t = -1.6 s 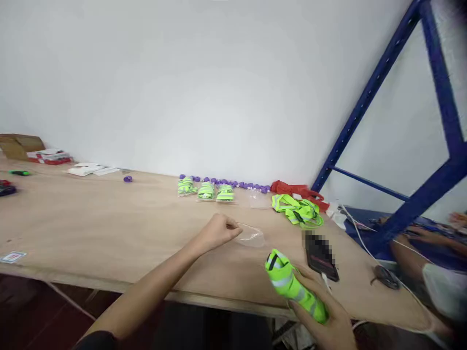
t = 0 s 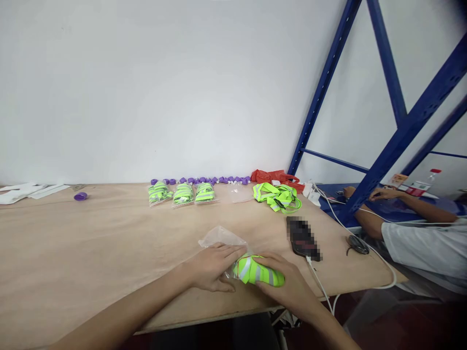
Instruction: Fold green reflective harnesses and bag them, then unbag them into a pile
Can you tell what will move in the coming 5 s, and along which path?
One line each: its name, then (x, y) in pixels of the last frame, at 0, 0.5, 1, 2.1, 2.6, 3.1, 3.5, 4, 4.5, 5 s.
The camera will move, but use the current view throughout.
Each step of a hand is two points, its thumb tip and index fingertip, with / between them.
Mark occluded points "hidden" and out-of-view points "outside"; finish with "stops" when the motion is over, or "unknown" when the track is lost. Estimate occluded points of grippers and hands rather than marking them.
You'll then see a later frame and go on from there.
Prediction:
green reflective harness: (258, 271) (252, 265) (238, 226) (210, 197) (211, 193) (205, 190) (207, 191) (208, 193) (205, 191) (209, 183)
clear zip bag: (223, 246) (220, 250) (224, 227) (208, 198) (209, 193) (206, 187) (207, 188) (209, 188) (206, 186) (209, 180)
left hand: (235, 291)/(249, 250) (246, 275)/(254, 251) (232, 233)/(238, 216) (227, 187)/(229, 166) (220, 165)/(220, 159) (217, 159)/(223, 171) (216, 161)/(218, 173) (220, 162)/(222, 169) unknown
right hand: (260, 280)/(251, 261) (253, 270)/(246, 254) (242, 231)/(247, 212) (226, 171)/(221, 177) (219, 180)/(215, 175) (218, 182)/(218, 180) (216, 179)/(217, 173) (214, 180)/(219, 185) (217, 181)/(217, 178) (227, 165)/(227, 169)

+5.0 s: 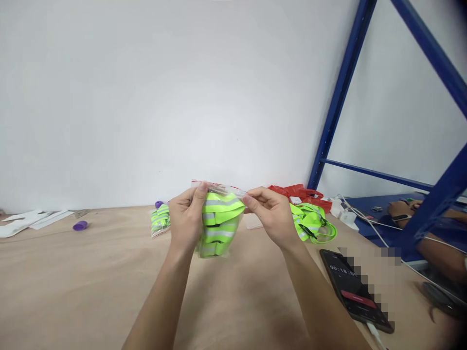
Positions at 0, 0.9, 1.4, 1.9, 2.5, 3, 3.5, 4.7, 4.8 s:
green reflective harness: (219, 224) (225, 226) (217, 230) (220, 218) (221, 216) (215, 216) (229, 221) stops
clear zip bag: (219, 220) (226, 222) (218, 225) (222, 213) (222, 210) (215, 210) (229, 214) stops
left hand: (208, 183)/(216, 190) (219, 186)/(227, 201) (219, 187)/(228, 198) (233, 201)/(225, 209) (235, 200)/(228, 200) (220, 190)/(214, 201) (232, 196)/(229, 199) (235, 199)/(233, 206) (235, 199)/(232, 208)
right hand: (242, 197)/(241, 201) (237, 206)/(241, 195) (229, 219)/(226, 216) (232, 215)/(228, 204) (223, 220)/(223, 209) (229, 213)/(230, 191) (257, 186)/(256, 196) (249, 197)/(250, 199) (248, 199)/(250, 201)

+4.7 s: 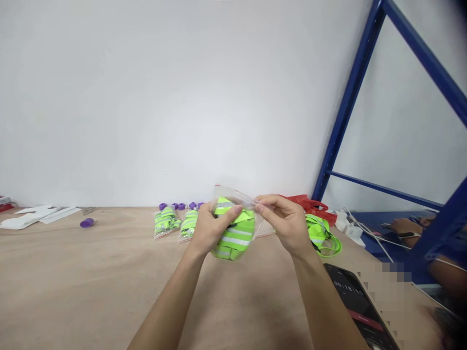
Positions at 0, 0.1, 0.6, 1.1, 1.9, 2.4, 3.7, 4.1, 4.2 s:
green reflective harness: (234, 229) (234, 230) (232, 232) (234, 236) (235, 246) (234, 246) (234, 245) (243, 251) (245, 249)
clear zip bag: (236, 224) (236, 224) (234, 226) (235, 231) (236, 242) (236, 243) (233, 243) (242, 247) (244, 246)
left hand: (242, 206)/(239, 213) (243, 207)/(239, 215) (246, 212)/(235, 220) (250, 216)/(239, 224) (256, 233)/(246, 234) (256, 232)/(244, 236) (227, 226)/(229, 225) (236, 217)/(231, 224) (237, 215)/(231, 221)
right hand: (256, 205)/(257, 207) (256, 207)/(256, 209) (253, 208)/(254, 210) (251, 211)/(252, 213) (248, 211)/(249, 213) (247, 209)/(247, 210) (240, 220)/(238, 225) (314, 216)/(306, 222) (334, 225)/(326, 233)

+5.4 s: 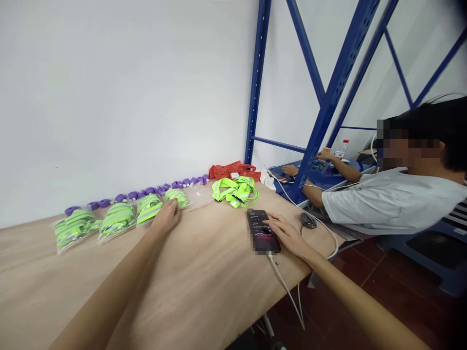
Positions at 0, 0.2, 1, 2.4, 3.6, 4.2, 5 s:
clear zip bag: (199, 197) (199, 197) (201, 207) (190, 216) (206, 229) (205, 229) (202, 227)
left hand: (179, 209)/(180, 209) (191, 211)/(193, 203) (201, 218)/(203, 220) (186, 237)/(194, 233) (195, 235)/(195, 221) (190, 234)/(193, 224) (191, 230)/(191, 222)
right hand: (270, 223)/(261, 222) (270, 223)/(261, 222) (275, 221)/(267, 222) (279, 225)/(268, 231) (273, 231)/(266, 240) stops

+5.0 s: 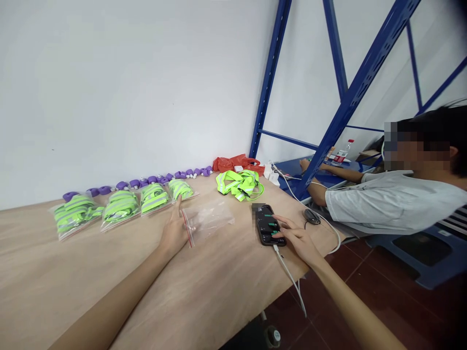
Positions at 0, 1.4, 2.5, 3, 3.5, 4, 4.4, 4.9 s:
left hand: (197, 222)/(197, 214) (189, 228)/(202, 218) stops
right hand: (281, 228)/(271, 234) (280, 228)/(270, 232) (278, 230)/(271, 236) (285, 224)/(277, 230) (281, 225)/(272, 227) (281, 225)/(270, 228) (280, 228)/(272, 234) (272, 233)/(263, 224)

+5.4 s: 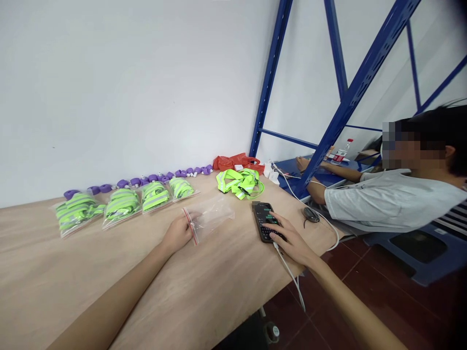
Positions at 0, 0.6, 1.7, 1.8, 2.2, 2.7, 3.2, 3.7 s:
clear zip bag: (208, 217) (208, 217) (209, 218) (209, 218) (208, 217) (209, 216) (188, 201) hidden
left hand: (192, 225)/(203, 216) (191, 225)/(203, 216) (191, 225)/(202, 216) (191, 225)/(202, 216) (191, 225)/(202, 217) (191, 224)/(202, 216) (176, 210)/(183, 203) unknown
right hand: (270, 233)/(262, 225) (283, 222)/(273, 225) (274, 230)/(269, 217) (272, 234)/(267, 218) (274, 228)/(270, 217) (277, 225)/(271, 220) (278, 222)/(273, 218) (283, 222)/(278, 217)

